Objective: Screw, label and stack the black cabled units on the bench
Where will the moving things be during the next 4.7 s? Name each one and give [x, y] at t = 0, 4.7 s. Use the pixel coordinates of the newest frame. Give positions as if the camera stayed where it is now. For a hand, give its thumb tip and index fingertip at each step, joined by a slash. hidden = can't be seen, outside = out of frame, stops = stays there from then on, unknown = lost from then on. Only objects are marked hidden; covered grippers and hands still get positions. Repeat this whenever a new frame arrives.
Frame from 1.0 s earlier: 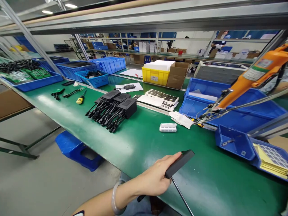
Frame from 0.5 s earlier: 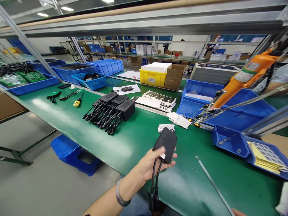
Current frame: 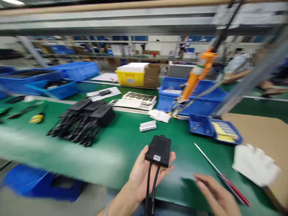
black cabled unit: [158, 150] [98, 112]
small white plastic holder: [148, 126] [140, 124]
left hand: [150, 145]/[167, 146] [90, 118]/[89, 118]
right hand: [201, 183]/[195, 179] [147, 123]/[136, 119]

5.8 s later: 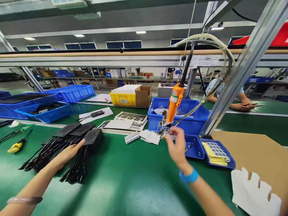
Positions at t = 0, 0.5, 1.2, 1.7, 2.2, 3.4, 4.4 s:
black cabled unit: [91, 137] [85, 140] [85, 140] [85, 140] [85, 140] [90, 138] [112, 153]
stack of black cabled units: [93, 144] [93, 144] [93, 144] [93, 144] [93, 144] [93, 144] [115, 160]
orange electric screwdriver: [175, 103] [175, 119] [185, 137] [189, 145] [184, 149] [176, 111] [176, 108]
left hand: [89, 136]/[86, 144] [138, 169]/[142, 156] outside/[174, 211] outside/[164, 215] outside [88, 143]/[87, 143] [110, 170]/[107, 148]
right hand: [165, 135]/[166, 129] [176, 115]/[159, 120] [193, 129]/[158, 138] [196, 140]/[164, 145] [194, 146]/[164, 149] [167, 123]/[171, 114] unknown

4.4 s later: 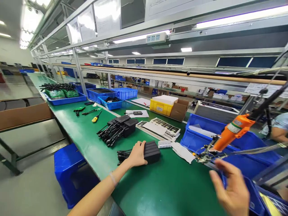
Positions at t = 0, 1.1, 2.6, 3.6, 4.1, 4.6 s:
black cabled unit: [151, 148] [192, 174] stops
stack of black cabled units: [151, 155] [190, 183] stops
orange electric screwdriver: [232, 133] [232, 133] [242, 124] [277, 129] [261, 138] [275, 138]
left hand: [147, 162]/[147, 143] [187, 184]/[191, 170] [187, 190]/[191, 175] [189, 188]/[191, 174] stops

